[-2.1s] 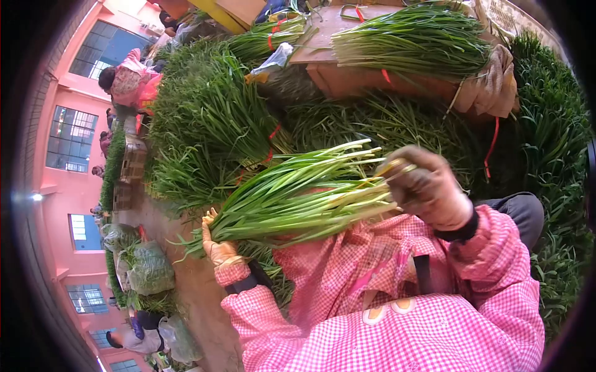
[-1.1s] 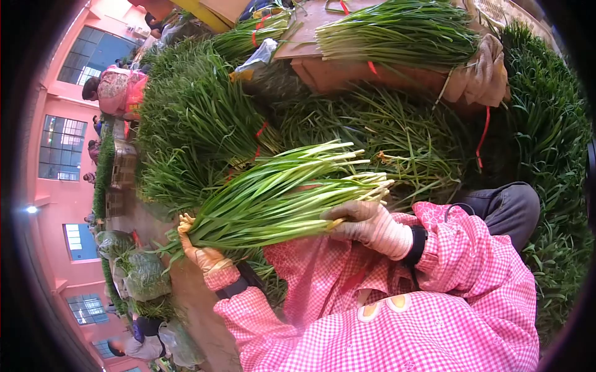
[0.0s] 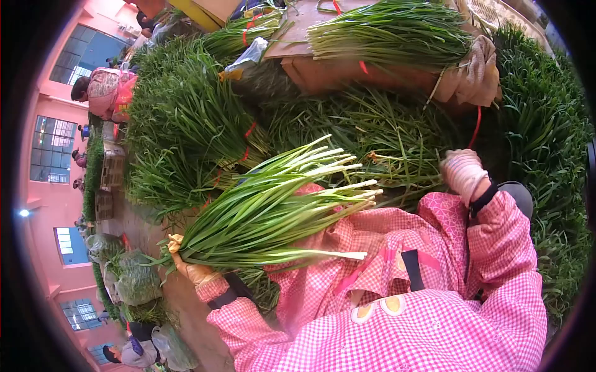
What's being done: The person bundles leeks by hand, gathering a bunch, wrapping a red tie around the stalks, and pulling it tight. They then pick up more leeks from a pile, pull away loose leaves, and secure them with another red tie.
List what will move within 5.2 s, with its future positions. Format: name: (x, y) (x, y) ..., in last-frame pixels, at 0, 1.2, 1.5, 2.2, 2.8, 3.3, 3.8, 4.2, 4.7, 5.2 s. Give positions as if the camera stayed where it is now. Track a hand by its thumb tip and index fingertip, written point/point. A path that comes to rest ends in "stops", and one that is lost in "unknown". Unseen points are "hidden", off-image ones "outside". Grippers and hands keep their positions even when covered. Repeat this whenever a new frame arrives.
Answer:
bunch of green leeks: (270, 209) (276, 213) (262, 217) (273, 218) (267, 221) (273, 221) (277, 217) (275, 221) (276, 218) (280, 215)
left hand: (172, 246)/(171, 240) (187, 252)/(186, 242) (182, 254)/(181, 245) (184, 252)/(184, 239) (184, 255)/(185, 242) (182, 254)/(182, 243) (184, 253)/(185, 242) (184, 256)/(185, 244) (186, 252)/(188, 240) (190, 254)/(190, 246)
right hand: (442, 176)/(446, 169) (440, 151)/(440, 143) (332, 238)/(324, 223) (365, 169)/(359, 161) (342, 172)/(329, 162) (336, 235)/(357, 222) (404, 195)/(408, 190) (373, 220)/(379, 208) (395, 222)/(391, 216) (358, 203)/(351, 189)

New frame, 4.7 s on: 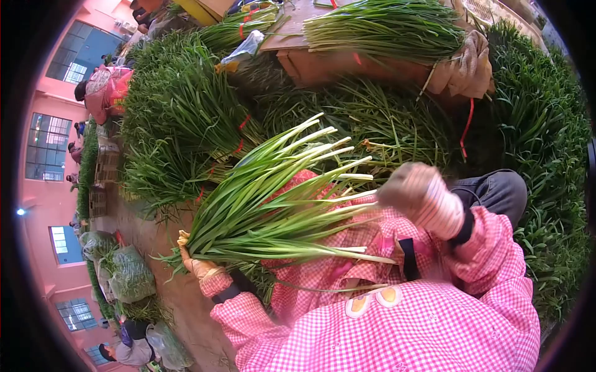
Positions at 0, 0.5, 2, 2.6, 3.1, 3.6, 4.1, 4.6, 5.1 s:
bunch of green leeks: (270, 206) (274, 204) (270, 215) (256, 221) (262, 230) (263, 231) (263, 238) stops
left hand: (179, 241)/(182, 229) (184, 244)/(183, 235) (175, 244)/(173, 232) (162, 241)/(160, 233) (160, 244)/(162, 241) (158, 243)/(161, 246) (155, 245)/(158, 250) (156, 246)/(158, 252) (164, 249)/(166, 257)
right hand: (390, 203)/(387, 197) (353, 185)/(345, 173) (410, 153)/(404, 145) (306, 217)/(303, 204) (348, 274)/(330, 243) (318, 196)/(316, 187) (337, 172)/(334, 163) (355, 159)/(350, 155) (371, 148)/(367, 137)

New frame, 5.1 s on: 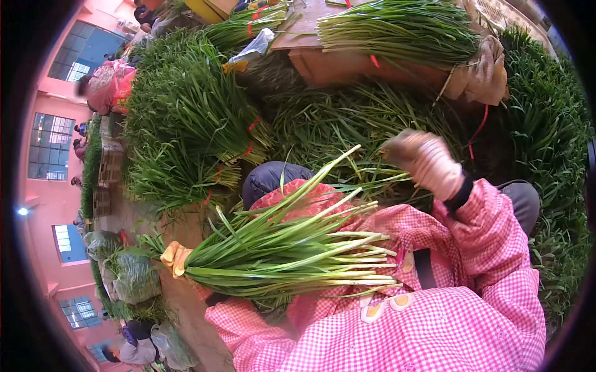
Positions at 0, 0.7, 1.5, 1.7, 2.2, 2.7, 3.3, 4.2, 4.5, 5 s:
bunch of green leeks: (277, 249) (279, 250) (279, 255) (274, 254) (233, 288) (244, 326) (237, 326) (232, 319) (227, 308) (216, 316)
left hand: (174, 261)/(176, 269) (175, 256)/(177, 261) (173, 262)/(176, 263) (168, 259)/(172, 260) (146, 306)/(155, 310) (138, 370)/(144, 368) (132, 362)/(141, 363) (129, 353)/(134, 353) (130, 338)/(137, 339) (127, 334)/(132, 335)
right hand: (393, 159)/(389, 147) (396, 177)/(389, 161) (425, 148)/(424, 132) (352, 168)/(339, 143) (339, 281)/(327, 241) (318, 199)/(291, 170) (231, 244)/(194, 231) (265, 278)/(258, 269) (225, 263)/(207, 252) (214, 279)/(207, 275)

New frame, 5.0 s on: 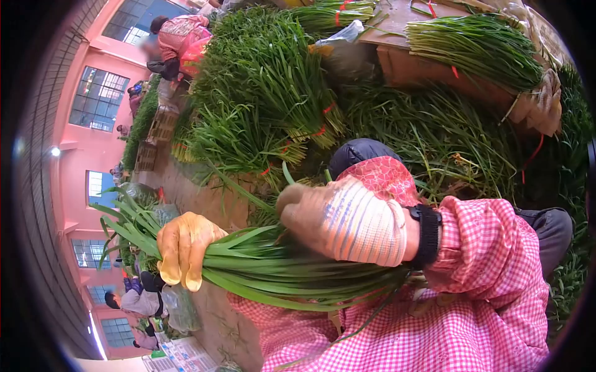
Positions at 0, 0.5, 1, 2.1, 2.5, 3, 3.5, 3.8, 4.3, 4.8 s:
bunch of green leeks: (289, 272) (281, 272) (273, 277) (317, 245) (334, 216) (333, 165) (325, 158) (335, 161) (377, 60) (444, 93)
left hand: (166, 276)/(174, 278) (171, 276)/(174, 277) (168, 268)/(173, 259) (180, 238)/(185, 248) (207, 172)/(210, 159) (209, 102)/(216, 96) (219, 99)/(226, 96) (218, 108)/(225, 104) outside outside/(374, 11)
right hand: (307, 229)/(299, 223) (294, 233)/(265, 216) (239, 214)/(246, 202) (482, 138)/(479, 122) (426, 224)/(412, 197) (413, 214)/(402, 177) (426, 191)/(431, 142) (408, 219)/(410, 162) (426, 168)/(416, 121) (478, 173)/(460, 164)

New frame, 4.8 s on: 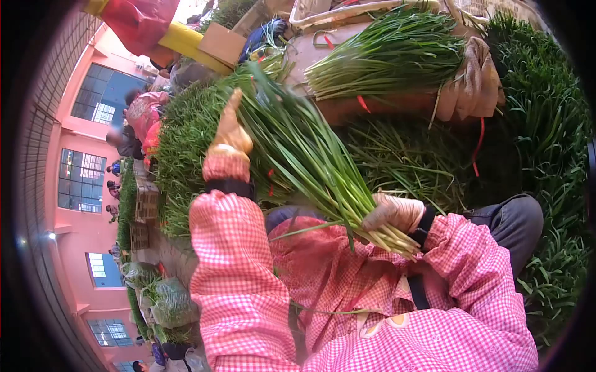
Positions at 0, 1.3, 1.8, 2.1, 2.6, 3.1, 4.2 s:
bunch of green leeks: (312, 163) (289, 178) (294, 175) (299, 174) (291, 173) (294, 174) (289, 159)
left hand: (236, 88)/(247, 96) (261, 181)/(276, 144) (277, 183)/(297, 142) (288, 171)/(302, 141) (300, 168)/(302, 153) (305, 163)/(307, 153) (317, 173)/(327, 155)
right hand: (364, 227)/(349, 220) (406, 222)/(382, 162) (357, 200)/(345, 195) (368, 209)/(357, 186) (361, 200)/(357, 188) (379, 198)/(382, 183) (350, 217)/(343, 198)

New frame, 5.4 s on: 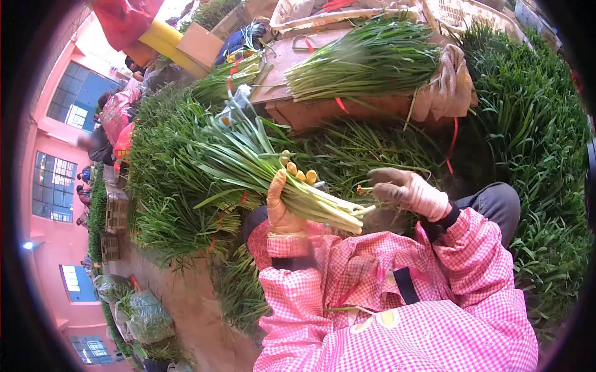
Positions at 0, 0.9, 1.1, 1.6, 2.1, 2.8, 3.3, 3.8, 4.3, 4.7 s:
bunch of green leeks: (270, 172) (210, 87) (214, 49) (268, 54) (377, 10) (423, 10) (428, 49) (413, 65) (352, 98) (260, 151)
left hand: (281, 174)/(286, 153) (267, 129)/(271, 110) (272, 78)/(271, 61) (314, 88)/(308, 64) (416, 36)/(405, 9) (440, 46)/(440, 40) (385, 87)/(402, 95) (372, 148)/(371, 126) (288, 212)/(289, 195) (227, 263)/(227, 248)
right hand: (376, 187)/(368, 182) (220, 143)/(206, 84) (222, 81)/(205, 49) (272, 77)/(264, 41) (386, 14)/outside (412, 19)/(409, 3) (435, 29)/(417, 27) (411, 66)/(393, 61) (397, 97)/(388, 85) (380, 121)/(365, 116)

